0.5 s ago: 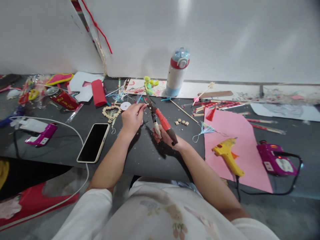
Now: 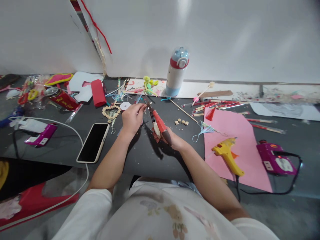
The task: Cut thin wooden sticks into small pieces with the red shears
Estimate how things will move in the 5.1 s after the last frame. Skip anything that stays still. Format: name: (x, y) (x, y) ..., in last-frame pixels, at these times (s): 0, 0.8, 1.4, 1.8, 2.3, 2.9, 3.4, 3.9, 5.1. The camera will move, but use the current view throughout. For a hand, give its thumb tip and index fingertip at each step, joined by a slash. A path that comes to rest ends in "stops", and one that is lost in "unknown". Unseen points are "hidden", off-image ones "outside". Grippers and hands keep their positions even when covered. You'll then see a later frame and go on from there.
left hand: (145, 106)/(146, 107) (147, 105)/(147, 106) (167, 120)/(160, 116) (167, 120)/(160, 116) (149, 106)/(148, 105) (143, 108)/(146, 106) (145, 104)/(144, 107) (148, 105)/(146, 108) (156, 108)/(155, 112)

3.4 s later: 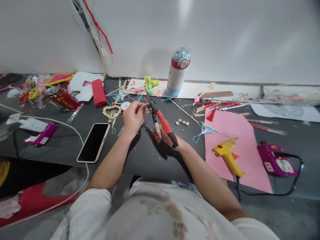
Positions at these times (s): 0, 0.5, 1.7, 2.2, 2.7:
left hand: (146, 104)/(145, 107) (149, 105)/(147, 108) (157, 108)/(156, 112) (165, 118)/(160, 117) (164, 118)/(159, 117)
right hand: (158, 129)/(155, 133) (158, 130)/(155, 133) (162, 123)/(156, 132) (160, 127)/(158, 135) (160, 127)/(158, 136)

